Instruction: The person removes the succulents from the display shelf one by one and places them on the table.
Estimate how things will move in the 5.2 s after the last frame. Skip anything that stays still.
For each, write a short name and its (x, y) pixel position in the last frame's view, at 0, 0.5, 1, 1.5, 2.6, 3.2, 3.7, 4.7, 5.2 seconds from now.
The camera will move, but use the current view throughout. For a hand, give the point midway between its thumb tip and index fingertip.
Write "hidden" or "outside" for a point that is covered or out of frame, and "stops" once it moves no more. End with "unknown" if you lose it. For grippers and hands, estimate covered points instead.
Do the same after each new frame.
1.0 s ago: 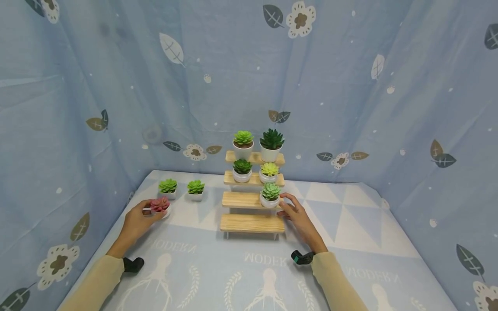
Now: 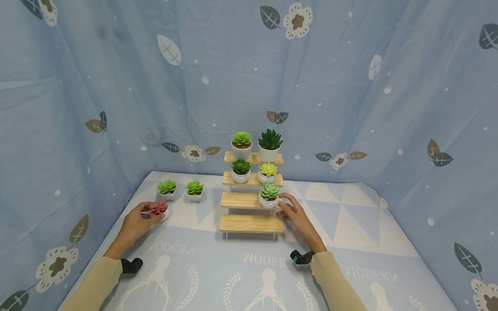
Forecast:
left hand: (156, 210) (156, 197) (180, 192) (223, 195) (259, 196) (265, 196) stops

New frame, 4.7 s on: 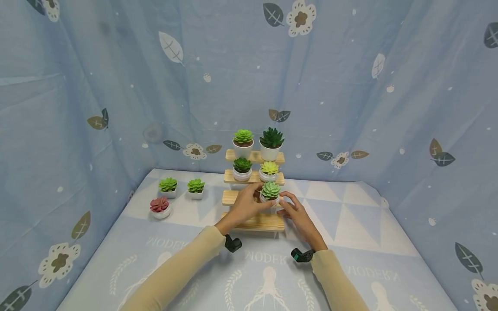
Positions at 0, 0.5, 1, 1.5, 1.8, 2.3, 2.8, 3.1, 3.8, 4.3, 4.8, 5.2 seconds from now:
pale mint-green succulent in white pot: (270, 194) (269, 194) (264, 195) (256, 195) (253, 196) (244, 195) (233, 196) (226, 197) (209, 196) (198, 196) (191, 199) (190, 201)
left hand: (270, 194) (268, 194) (263, 195) (257, 195) (253, 196) (243, 195) (232, 195) (226, 195) (208, 196) (197, 197) (190, 198) (188, 200)

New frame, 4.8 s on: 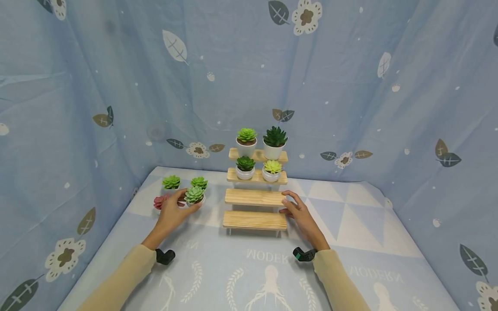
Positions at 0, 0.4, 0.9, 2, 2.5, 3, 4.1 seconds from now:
left hand: (193, 196) (191, 198) (192, 200) (196, 190) (222, 180) (235, 174) (246, 168)

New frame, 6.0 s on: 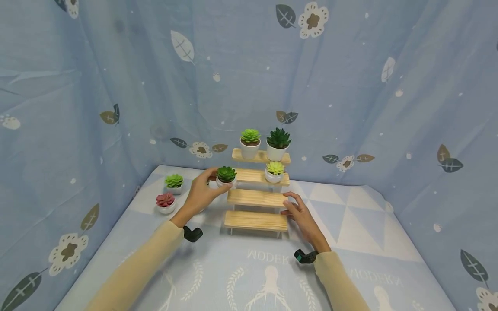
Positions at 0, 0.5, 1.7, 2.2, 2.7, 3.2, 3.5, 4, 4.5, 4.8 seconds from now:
dark green rosette succulent in small round white pot: (226, 177) (213, 182) (173, 200) (162, 210) (157, 215) (157, 218) stops
left hand: (224, 176) (210, 182) (171, 200) (160, 209) (156, 214) (156, 218) (155, 219) (156, 221) (155, 214) (158, 203)

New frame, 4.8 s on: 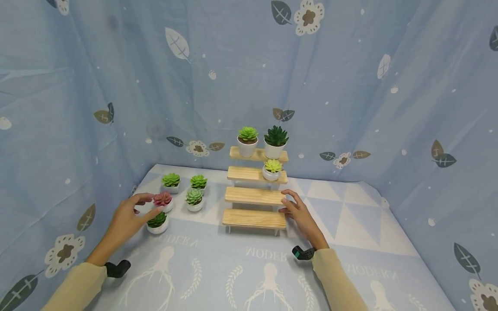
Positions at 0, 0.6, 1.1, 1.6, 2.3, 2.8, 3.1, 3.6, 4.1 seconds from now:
left hand: (155, 203) (191, 186) (221, 183) (235, 179) (256, 173) (269, 171) stops

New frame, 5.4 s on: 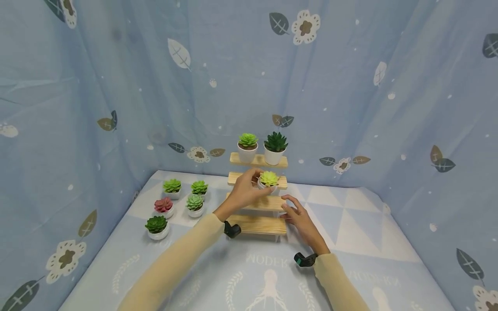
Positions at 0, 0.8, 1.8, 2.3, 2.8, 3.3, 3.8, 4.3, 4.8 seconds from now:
yellow-green succulent in white pot: (268, 181) (252, 186) (222, 198) (209, 204) (198, 212) (189, 219) (189, 220) (192, 221) (194, 223)
left hand: (267, 180) (252, 186) (221, 198) (208, 204) (197, 213) (189, 219) (187, 220) (189, 221) (191, 223)

